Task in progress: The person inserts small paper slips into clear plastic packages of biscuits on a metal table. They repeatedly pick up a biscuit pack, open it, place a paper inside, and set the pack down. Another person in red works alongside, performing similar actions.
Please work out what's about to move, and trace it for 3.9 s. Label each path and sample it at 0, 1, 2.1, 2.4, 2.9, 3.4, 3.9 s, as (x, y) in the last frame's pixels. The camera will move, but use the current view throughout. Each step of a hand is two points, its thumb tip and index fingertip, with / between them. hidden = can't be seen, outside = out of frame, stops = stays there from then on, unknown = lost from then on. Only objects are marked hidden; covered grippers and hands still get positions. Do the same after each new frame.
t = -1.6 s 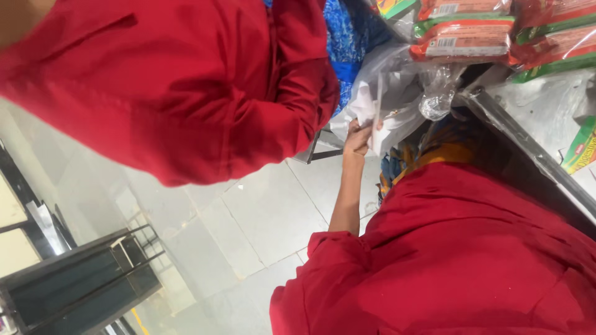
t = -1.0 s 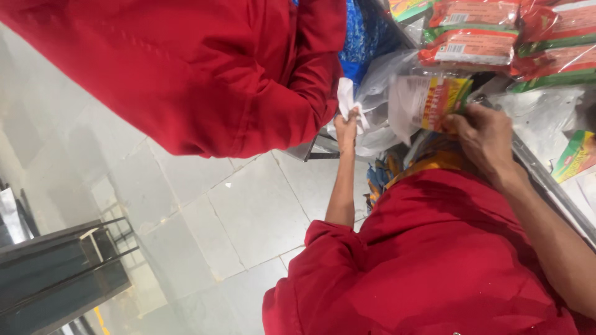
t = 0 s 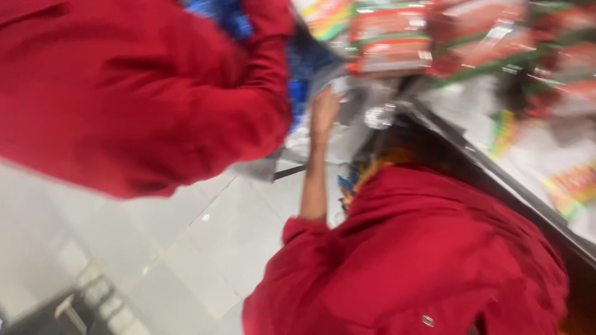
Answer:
promotional sticker slip: (454, 125) (580, 186) outside outside outside outside outside
white backing paper: hidden hidden (585, 184) (575, 199) (592, 193) stops
left hand: (351, 82)/(336, 80) (514, 166)/(512, 168) (491, 152)/(489, 151) (502, 149)/(504, 133) outside (534, 251)/(559, 253) outside
right hand: (582, 182)/(581, 175) outside outside outside outside outside (564, 253)/(574, 250)

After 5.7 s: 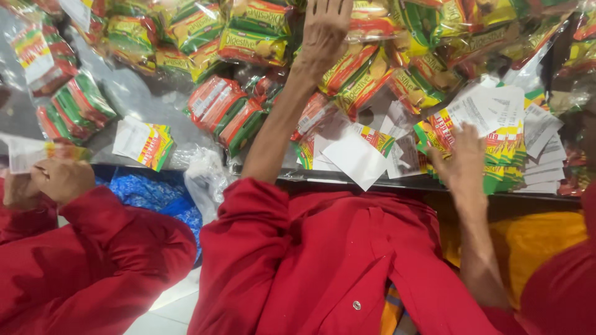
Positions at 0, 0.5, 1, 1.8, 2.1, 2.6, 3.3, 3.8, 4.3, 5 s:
red and green biscuit multipack: hidden (330, 142) (304, 178) (304, 178) (304, 178) (304, 178) (304, 178) (304, 178) (355, 141) (353, 147)
promotional sticker slip: (461, 121) (458, 125) (389, 145) (386, 142) (373, 135) (378, 147) (399, 137) (381, 138) (380, 136) (376, 141)
white backing paper: hidden hidden hidden hidden hidden hidden (309, 151) (304, 171) (345, 195) (340, 196)
left hand: (361, 30)/outside (302, 160)/(303, 159) (347, 144)/(349, 131) (359, 149)/(360, 150) (371, 157)/(370, 152) (370, 159)/(368, 153) (277, 153)/(281, 151) (273, 159)/(279, 161) (387, 165)/(395, 136) (370, 171)/(374, 159)
right hand: (433, 147)/(457, 127) (464, 133)/(464, 131) (436, 170)/(427, 175) (379, 168)/(390, 151) (384, 158)/(388, 149) (414, 146)/(409, 148) (405, 163)/(404, 153) (393, 162)/(397, 154) (395, 146)/(414, 106) (402, 135)/(411, 114)

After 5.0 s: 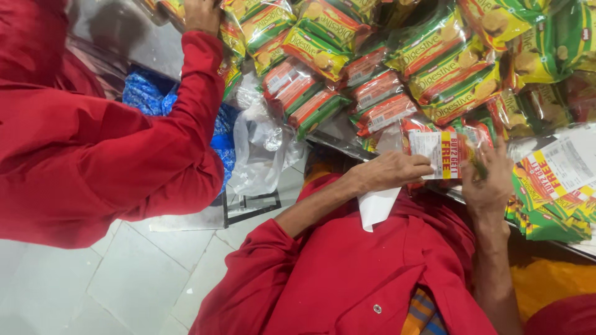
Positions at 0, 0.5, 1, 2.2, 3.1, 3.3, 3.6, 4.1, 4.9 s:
red and green biscuit multipack: (447, 147) (451, 148) (431, 159) hidden hidden hidden hidden hidden hidden
white backing paper: (378, 195) (379, 193) (384, 187) (252, 133) hidden hidden hidden hidden hidden
large yellow Digestive multipack: (445, 67) (445, 67) (445, 67) (445, 67) (445, 67) (445, 67) (445, 67) (431, 15) outside
left hand: (418, 183)/(427, 173) (413, 175)/(430, 155) (407, 149)/(406, 149) (247, 131)/(235, 128) (398, 130)/(412, 103) (428, 135)/(430, 99) (392, 127)/(376, 87) (343, 92)/(314, 58) outside
right hand: (465, 161)/(484, 143) (433, 156)/(446, 131) (476, 157)/(477, 148) (450, 105)/(456, 93) (525, 171)/(539, 162) (513, 178)/(544, 167) (443, 122)/(492, 67) (400, 58)/outside outside

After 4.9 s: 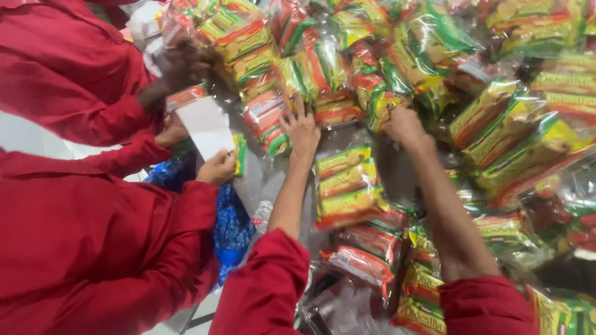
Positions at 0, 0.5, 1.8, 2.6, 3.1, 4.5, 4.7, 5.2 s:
small yellow Digestive multipack: hidden (440, 311) (440, 311) (440, 311) (352, 286) (348, 299) stops
left hand: (324, 118)/(310, 92) (408, 201)/(411, 164) outside (447, 185)/(483, 183) (388, 297)/(392, 265) outside/(399, 307) outside/(368, 317) outside
right hand: (383, 119)/(387, 115) outside unknown

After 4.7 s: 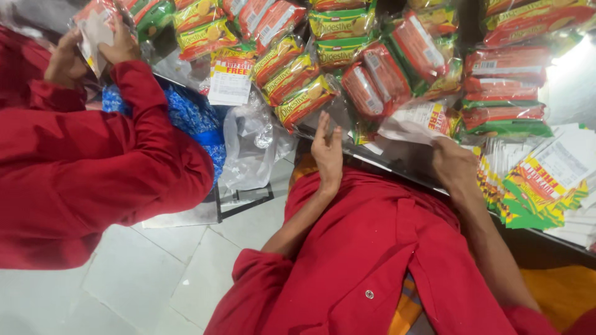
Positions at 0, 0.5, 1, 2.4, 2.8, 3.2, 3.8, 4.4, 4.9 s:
white backing paper: (410, 128) (451, 131) (235, 118) hidden hidden hidden hidden hidden hidden
promotional sticker slip: hidden hidden hidden (425, 122) (425, 122) (425, 122) (438, 154) (431, 108) (442, 106)
left hand: (341, 126)/(329, 110) (439, 156)/(431, 117) (257, 107)/(260, 112) (317, 147)/(315, 144) (413, 157)/(424, 136) (410, 160)/(419, 149) (402, 149)/(401, 145) (394, 125)/(395, 125) (425, 130)/(427, 131)
right hand: (438, 146)/(438, 144) (455, 157)/(455, 151) (445, 151)/(441, 147) (529, 173)/(527, 167) (427, 171)/(447, 161) (447, 138)/(466, 138) (474, 168)/(473, 165) (470, 114)/(464, 110) (451, 139)/(466, 125)

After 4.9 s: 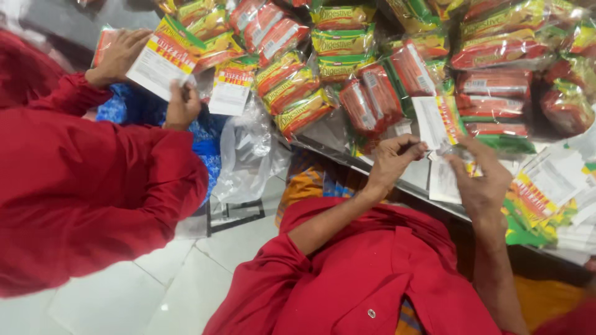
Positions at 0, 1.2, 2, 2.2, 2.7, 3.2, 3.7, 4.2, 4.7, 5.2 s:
red and green biscuit multipack: (389, 86) (389, 86) (392, 88) (393, 88) (414, 111) hidden hidden hidden hidden hidden
promotional sticker slip: (441, 121) (426, 96) (386, 94) (384, 94) (418, 113) hidden hidden hidden hidden hidden
promotional sticker slip: hidden hidden hidden hidden hidden hidden (541, 194) (541, 194) (498, 203) (454, 171)
left hand: (423, 146)/(425, 147) (384, 137)/(384, 123) (370, 104)/(364, 102) (371, 107)/(346, 94) (387, 126)/(380, 114) unknown
right hand: (449, 154)/(463, 141) (425, 134)/(423, 120) (410, 72)/(420, 55) (406, 79)/(440, 47) (449, 99)/(448, 82) (479, 121)/(476, 117) (468, 199)/(496, 189) (549, 210)/(593, 225) (539, 195)/(538, 190) (456, 176)/(465, 166)

